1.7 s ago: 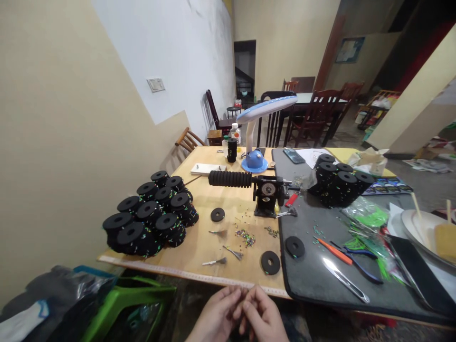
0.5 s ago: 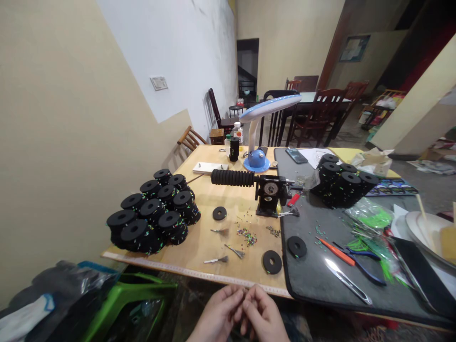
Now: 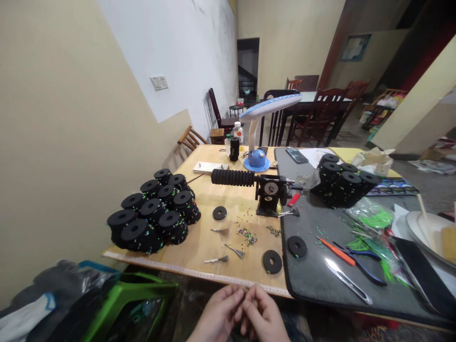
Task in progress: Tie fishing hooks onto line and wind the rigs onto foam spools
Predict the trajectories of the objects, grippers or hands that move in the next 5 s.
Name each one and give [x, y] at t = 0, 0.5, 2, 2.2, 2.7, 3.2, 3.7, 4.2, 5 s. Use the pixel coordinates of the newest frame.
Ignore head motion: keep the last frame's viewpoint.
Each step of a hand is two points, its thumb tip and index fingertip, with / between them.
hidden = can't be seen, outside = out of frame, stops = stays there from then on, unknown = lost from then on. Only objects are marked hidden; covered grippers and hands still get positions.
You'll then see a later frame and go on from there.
left hand: [246, 289]/[244, 299] [246, 288]/[244, 299] [247, 291]/[245, 298] [245, 291]/[246, 298] [246, 291]/[244, 299] [224, 274]/[219, 288] [196, 271]/[191, 285] [193, 274]/[191, 289] [220, 300]/[220, 317]
right hand: [243, 297]/[245, 308] [243, 298]/[246, 309] [247, 293]/[247, 304] [248, 291]/[248, 300] [242, 295]/[246, 308] [250, 289]/[246, 298] [266, 270]/[261, 276] [267, 271]/[260, 262] [223, 314]/[229, 324]

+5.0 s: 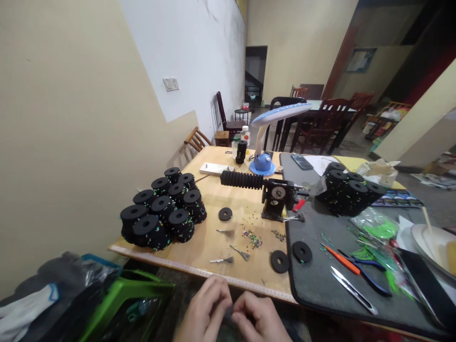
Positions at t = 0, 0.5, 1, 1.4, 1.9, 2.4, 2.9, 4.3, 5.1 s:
white-stemmed bundle of gray line stoppers: [224, 260] [224, 260] [224, 260] [224, 260] [224, 260] [229, 260] [242, 319] [242, 318] [237, 308]
left hand: [229, 299]/[229, 316] [230, 290]/[229, 306] [232, 301]/[233, 313] [231, 275]/[233, 284] [226, 249]/[230, 249] [226, 262]/[229, 267] [251, 303]/[240, 308] [251, 302]/[245, 309] [244, 303]/[245, 311]
right hand: [231, 314]/[236, 325] [263, 292]/[257, 282] [234, 312]/[241, 320] [245, 302]/[253, 312] [263, 297]/[263, 309] [263, 298]/[263, 310] [255, 297]/[255, 309] [254, 307]/[254, 321] [252, 304]/[255, 320]

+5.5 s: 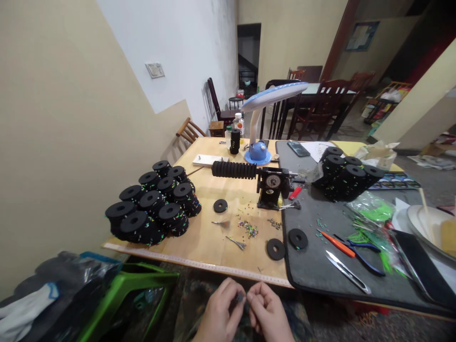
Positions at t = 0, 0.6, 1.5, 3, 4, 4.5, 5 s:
white-stemmed bundle of gray line stoppers: [238, 299] [239, 299] [229, 290] [226, 297] [221, 266] [218, 253] [218, 253]
bundle of orange-brown line stoppers: [222, 223] [222, 223] [222, 223] [222, 223] [222, 223] [226, 222] [229, 259]
left hand: [241, 297]/[243, 304] [244, 301]/[245, 309] [244, 285]/[244, 293] [243, 291]/[242, 303] [221, 244]/[222, 242] [216, 225]/[228, 223] [236, 266]/[230, 266]
right hand: [249, 289]/[251, 300] [255, 285]/[255, 295] [241, 301]/[252, 310] [246, 295]/[242, 288] unknown

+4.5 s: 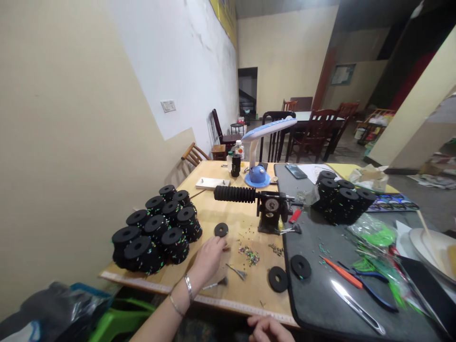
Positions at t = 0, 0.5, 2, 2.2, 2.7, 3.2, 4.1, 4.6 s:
bundle of orange-brown line stoppers: [227, 248] [229, 288] [242, 327] [239, 323] [237, 323] [237, 325] [244, 332] [245, 330]
left hand: [217, 251]/[228, 249] [236, 297]/[230, 297] [255, 331]/[250, 333] [254, 329]/[248, 336] [251, 327]/[244, 335] [246, 328]/[244, 335] [249, 338]/outside [252, 341]/outside

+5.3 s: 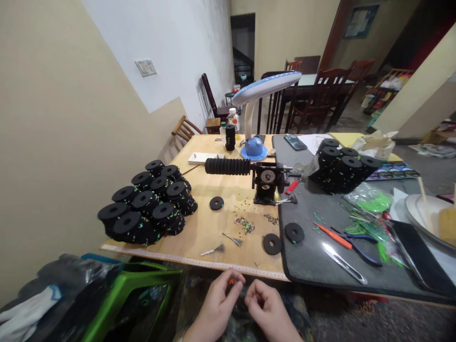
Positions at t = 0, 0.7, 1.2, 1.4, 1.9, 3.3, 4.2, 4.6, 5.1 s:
white-stemmed bundle of gray line stoppers: [214, 250] [214, 250] [214, 250] [214, 250] [214, 250] [223, 254] [241, 298] [239, 299] [234, 294]
bundle of orange-brown line stoppers: [232, 281] [218, 278] [224, 279] [222, 282] [220, 290] [206, 231] stops
left hand: [242, 281]/[244, 285] [228, 276]/[231, 282] [243, 278]/[239, 287] [241, 278]/[238, 289] [236, 286]/[238, 295] [224, 258]/[228, 253] [247, 286]/[241, 290] stops
right hand: [244, 298]/[252, 305] [252, 288]/[258, 299] [248, 293]/[254, 304] [256, 285]/[252, 288] [236, 289]/[235, 290] [256, 280]/[257, 289] [248, 281]/[250, 290] [248, 285]/[252, 297] [244, 293]/[252, 306]

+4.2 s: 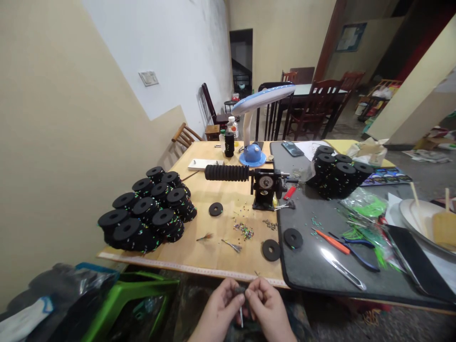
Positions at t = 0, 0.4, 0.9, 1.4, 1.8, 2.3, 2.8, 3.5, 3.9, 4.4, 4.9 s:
white-stemmed bundle of gray line stoppers: [240, 306] [238, 306] [233, 301] [232, 295] [235, 300] [240, 303] [235, 304] [221, 278] [229, 296] [228, 290] [229, 289]
left hand: [246, 292]/[240, 297] [247, 294]/[242, 301] [245, 293]/[239, 300] [241, 295]/[239, 302] [240, 300]/[241, 306] [243, 304]/[243, 313] [248, 303]/[246, 311] [230, 274]/[233, 281] [246, 298]/[245, 303] [246, 290]/[241, 301] [243, 296]/[243, 293]
right hand: [247, 287]/[249, 298] [247, 292]/[252, 305] [243, 300]/[252, 314] [242, 300]/[252, 312] [245, 293]/[251, 307] [248, 291]/[252, 300] [251, 290]/[252, 299] [249, 308]/[256, 315] [249, 297]/[253, 308] [250, 299]/[246, 286] [242, 294]/[249, 307]

